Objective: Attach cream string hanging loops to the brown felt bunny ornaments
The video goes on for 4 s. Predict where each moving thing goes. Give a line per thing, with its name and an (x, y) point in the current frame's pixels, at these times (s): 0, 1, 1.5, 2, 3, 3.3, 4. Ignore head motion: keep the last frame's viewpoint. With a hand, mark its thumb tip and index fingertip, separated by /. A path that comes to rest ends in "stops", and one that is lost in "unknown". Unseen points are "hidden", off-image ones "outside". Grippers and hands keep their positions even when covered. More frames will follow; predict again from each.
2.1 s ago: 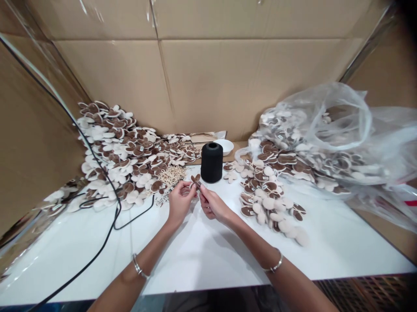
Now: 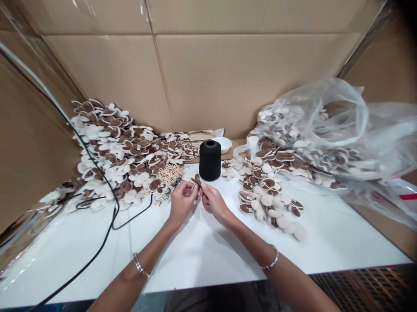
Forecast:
small red-handled thread snips: (201, 188) hidden hidden hidden (221, 191) stops
left hand: (198, 188)/(196, 190) (190, 179)/(187, 180) (196, 185)/(192, 184) (193, 182)/(189, 191) (195, 186)/(196, 188) stops
right hand: (202, 182)/(203, 195) (206, 181)/(207, 183) (201, 186)/(199, 184) (200, 189)/(200, 184) (200, 188)/(197, 191) (204, 183)/(199, 186) (198, 189)/(198, 193)

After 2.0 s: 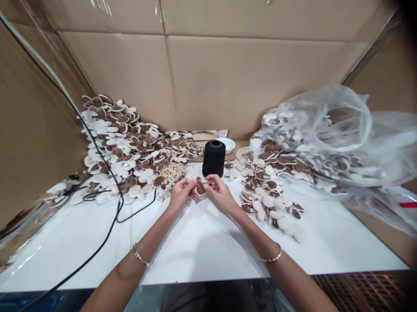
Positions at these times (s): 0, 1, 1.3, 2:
right hand: (204, 187)/(204, 182) (204, 186)/(201, 189) (208, 181)/(203, 184) (202, 187)/(202, 191)

